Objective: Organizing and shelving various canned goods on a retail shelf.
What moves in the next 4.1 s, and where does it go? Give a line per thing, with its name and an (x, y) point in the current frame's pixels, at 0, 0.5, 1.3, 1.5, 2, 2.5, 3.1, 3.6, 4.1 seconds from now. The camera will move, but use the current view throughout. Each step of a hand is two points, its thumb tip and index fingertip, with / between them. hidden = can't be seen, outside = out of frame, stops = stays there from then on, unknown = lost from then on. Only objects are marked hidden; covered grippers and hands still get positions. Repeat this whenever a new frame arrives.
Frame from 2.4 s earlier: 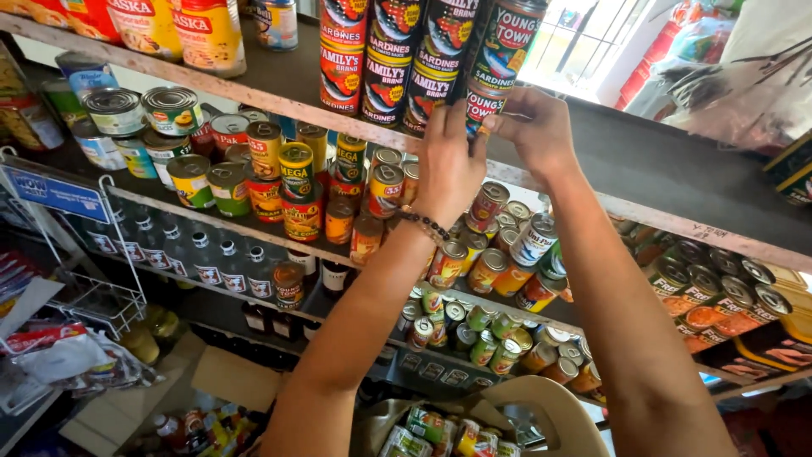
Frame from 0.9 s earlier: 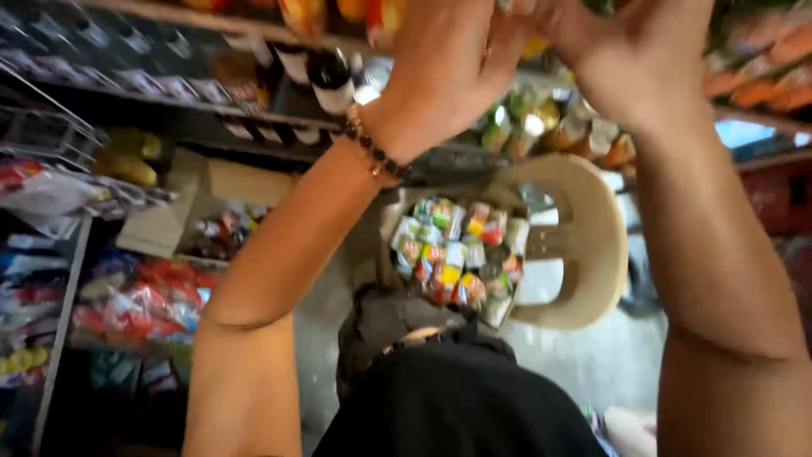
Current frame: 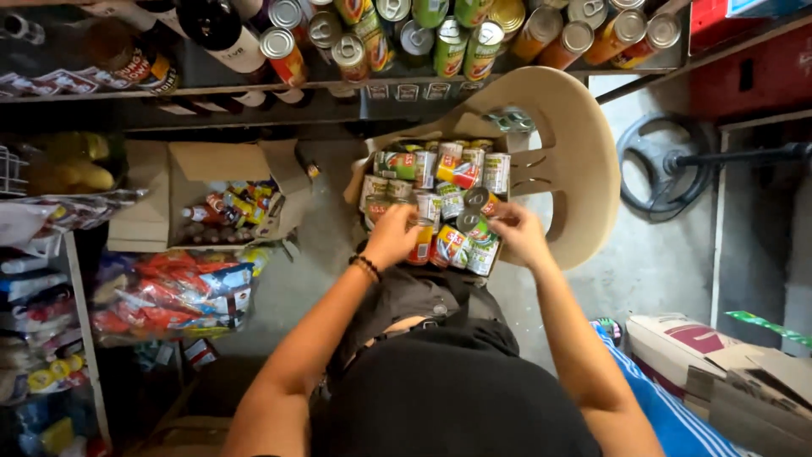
green 555 sardine can: (473, 226) (472, 222) (464, 227) (465, 227) (461, 227) (457, 210) (455, 43) hidden hidden
left hand: (419, 227)/(414, 216) (398, 247)/(393, 233) (375, 264)/(378, 248) (376, 261)/(380, 247) (409, 251)/(396, 238) (461, 242)/(437, 210) (461, 119)/(412, 13) unknown
right hand: (491, 222)/(493, 209) (479, 239)/(483, 214) (471, 240)/(475, 212) (467, 240)/(474, 212) (459, 237)/(468, 207) (457, 226)/(474, 199) (462, 88)/(473, 46) unknown

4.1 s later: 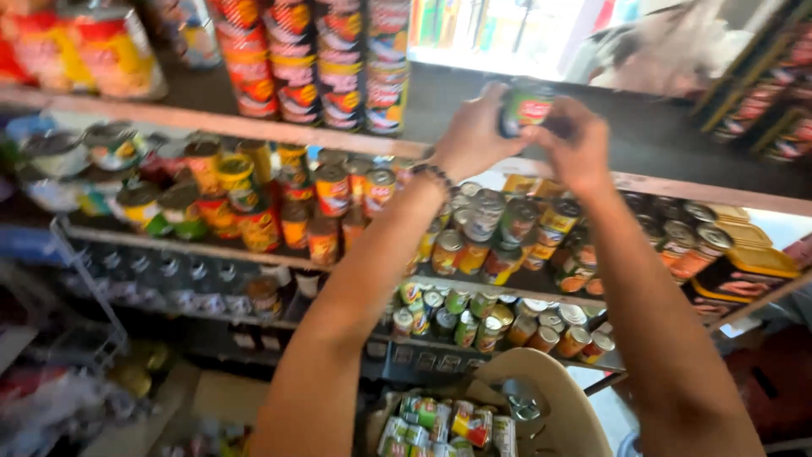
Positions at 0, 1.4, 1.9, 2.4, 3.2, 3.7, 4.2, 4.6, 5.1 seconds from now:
Young's Town sardine can: hidden (789, 142) (789, 142) outside (591, 372) (497, 449) (493, 452) (496, 448) (488, 444)
left hand: (536, 131)/(511, 89) (637, 169)/(663, 116) (805, 143)/outside outside (592, 361)/(574, 360) (489, 431)/(483, 429) (479, 436)/(473, 435) (482, 445)/(473, 436) (472, 405)/(471, 393)
right hand: (525, 131)/(538, 107) (665, 155)/(704, 107) outside outside (596, 397)/(610, 357) outside/(509, 441) outside/(512, 444) outside/(513, 446) (493, 413)/(501, 388)

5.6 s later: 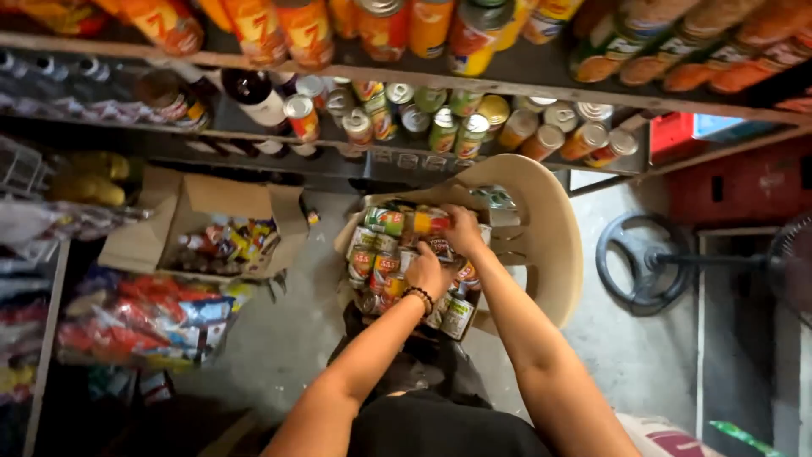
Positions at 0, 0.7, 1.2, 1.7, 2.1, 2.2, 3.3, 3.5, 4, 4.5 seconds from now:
Young's Town sardine can: hidden hidden hidden hidden hidden hidden hidden hidden outside (471, 251)
left hand: (463, 261)/(423, 248) (456, 265)/(424, 244) (541, 240)/(531, 215) outside unknown
right hand: (440, 223)/(443, 204) (433, 240)/(433, 223) (551, 208)/(547, 184) outside unknown

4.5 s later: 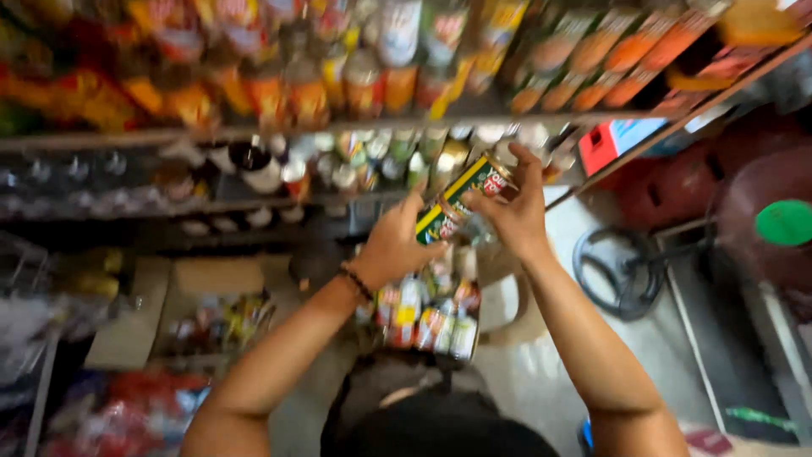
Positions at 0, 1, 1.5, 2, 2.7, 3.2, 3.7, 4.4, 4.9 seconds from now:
Young's Town sardine can: (483, 185) (416, 259) (418, 269) (418, 267) hidden hidden hidden hidden hidden
Young's Town sardine can: (439, 222) (391, 262) (389, 262) (381, 256) hidden hidden hidden hidden hidden
left hand: (443, 247)/(420, 191) (401, 269)/(380, 266) (396, 272)/(380, 254) (392, 268)/(368, 248) (414, 262)/(412, 252) (534, 190)/(535, 171) outside outside outside
right hand: (469, 194)/(512, 146) (409, 272)/(435, 248) (413, 278)/(437, 255) (415, 277)/(436, 257) (426, 263)/(436, 248) (550, 184)/(554, 162) outside outside outside

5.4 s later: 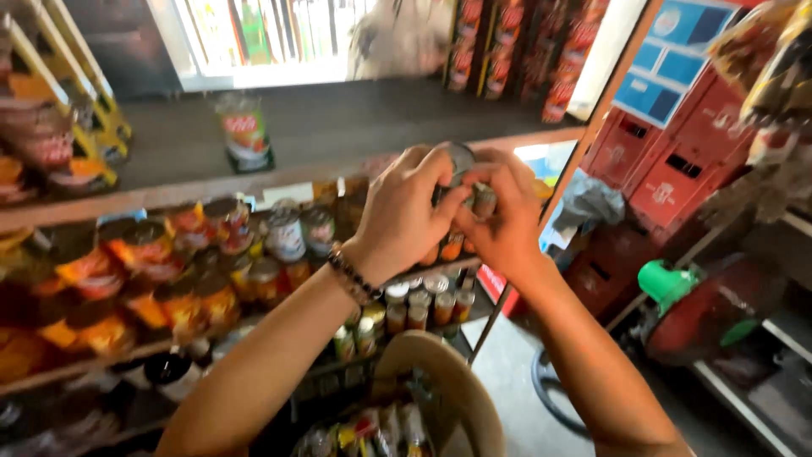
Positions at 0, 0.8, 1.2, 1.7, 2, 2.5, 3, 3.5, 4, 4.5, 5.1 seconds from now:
Young's Town sardine can: (457, 178) (329, 435) outside outside outside hidden hidden hidden hidden hidden hidden
left hand: (463, 190)/(443, 180) (333, 435)/(317, 439) outside/(328, 452) outside/(328, 455) outside/(310, 454) outside/(328, 444) (374, 400)/(373, 388) (459, 314)/(455, 300) (520, 159)/(514, 145) (512, 62)/(500, 66) (513, 54)/(483, 39)
right hand: (455, 199)/(470, 179) (329, 448)/(334, 420) outside/(343, 439) outside/(351, 442) outside/(351, 443) outside/(349, 436) (378, 408)/(385, 375) (455, 325)/(471, 287) (516, 171)/(532, 132) (522, 65)/(536, 21) outside

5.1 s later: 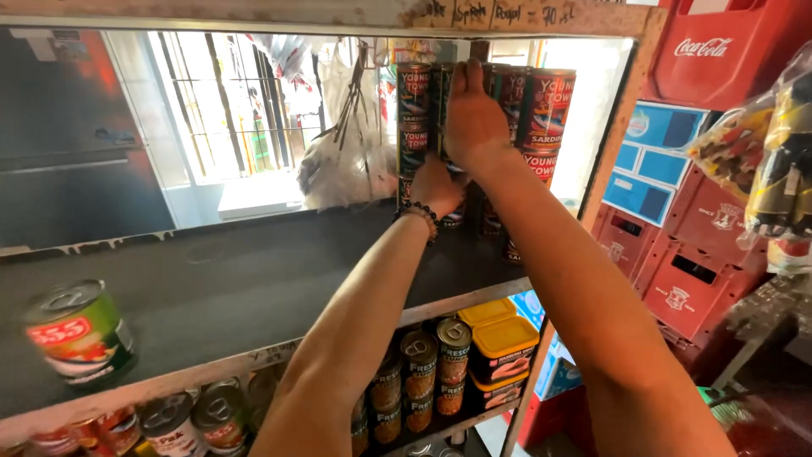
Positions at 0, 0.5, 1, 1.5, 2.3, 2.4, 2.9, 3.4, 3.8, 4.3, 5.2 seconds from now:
Young's Town sardine can: (457, 89) (460, 93) (495, 104) (429, 268) outside outside outside outside outside outside outside
Young's Town sardine can: (452, 146) (457, 156) (477, 149) (366, 320) outside outside outside outside outside outside outside
Young's Town sardine can: (453, 207) (458, 207) (465, 201) (316, 383) outside outside outside outside outside outside outside
left hand: (469, 176)/(437, 162) (471, 199)/(445, 186) (480, 217)/(452, 192) (403, 323)/(364, 259) outside outside outside outside outside outside outside
right hand: (455, 128)/(467, 64) (469, 116)/(470, 66) (473, 156)/(493, 87) (357, 350)/(417, 315) outside outside outside outside outside outside outside

